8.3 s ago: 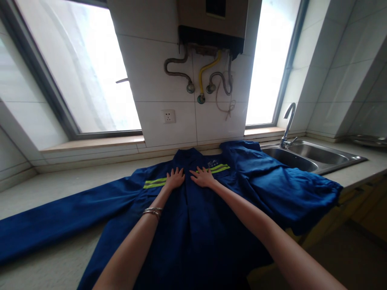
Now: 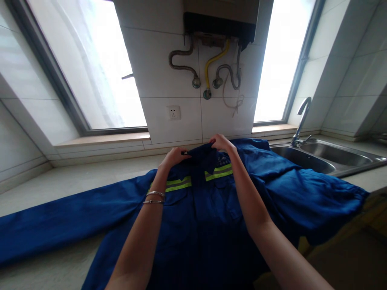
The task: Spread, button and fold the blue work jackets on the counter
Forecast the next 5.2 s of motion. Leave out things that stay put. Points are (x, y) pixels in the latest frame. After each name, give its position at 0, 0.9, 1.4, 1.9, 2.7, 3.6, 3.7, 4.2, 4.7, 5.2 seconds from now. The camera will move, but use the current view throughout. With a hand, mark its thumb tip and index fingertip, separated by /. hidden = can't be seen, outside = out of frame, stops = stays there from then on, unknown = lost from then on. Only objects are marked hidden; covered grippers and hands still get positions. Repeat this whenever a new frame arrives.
left hand: (191, 155)/(189, 155) (178, 157)/(176, 156) (175, 158)/(175, 163) (172, 156)/(173, 154) (174, 155)/(173, 157) (188, 167)/(185, 161) (189, 168)/(185, 162) (182, 165)/(179, 161) (175, 168)/(174, 165) (175, 165)/(165, 165)
right hand: (213, 148)/(207, 145) (210, 150)/(206, 150) (211, 148)/(207, 146) (213, 144)/(210, 146) (213, 148)/(210, 151) (198, 163)/(204, 154) (197, 164)/(205, 155) (213, 159)/(212, 159) (221, 159)/(218, 158) (224, 158)/(225, 158)

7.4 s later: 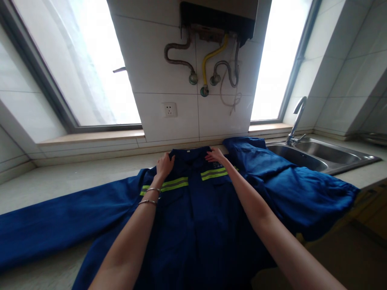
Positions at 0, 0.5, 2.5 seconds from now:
left hand: (174, 157)/(170, 156) (188, 167)/(181, 162) unknown
right hand: (207, 154)/(207, 152) (190, 165)/(200, 161) (193, 160)/(203, 157)

